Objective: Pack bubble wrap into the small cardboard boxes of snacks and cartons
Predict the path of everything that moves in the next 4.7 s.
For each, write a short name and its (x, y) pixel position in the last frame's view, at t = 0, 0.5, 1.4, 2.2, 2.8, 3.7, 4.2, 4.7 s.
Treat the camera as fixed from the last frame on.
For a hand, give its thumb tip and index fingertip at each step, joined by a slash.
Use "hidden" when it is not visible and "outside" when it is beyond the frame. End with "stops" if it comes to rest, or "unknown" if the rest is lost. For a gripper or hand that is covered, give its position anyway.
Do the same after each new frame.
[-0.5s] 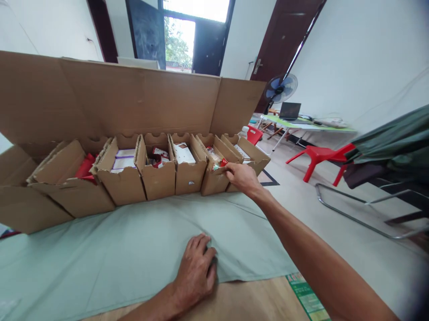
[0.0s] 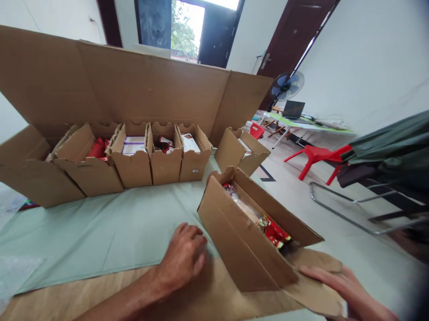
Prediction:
small cardboard box with red and clear snack bag: (256, 234) (252, 236) (139, 185) (131, 184) stops
clear bubble wrap sheet: (17, 273) (17, 273) (17, 273) outside outside (65, 320) (87, 275) (110, 275)
left hand: (202, 251)/(208, 240) (194, 243)/(189, 210) (112, 225)/(96, 204) (24, 279)/(17, 261) (54, 269)/(44, 284) (112, 261)/(102, 264) (55, 268)/(60, 265) (85, 270)/(95, 251)

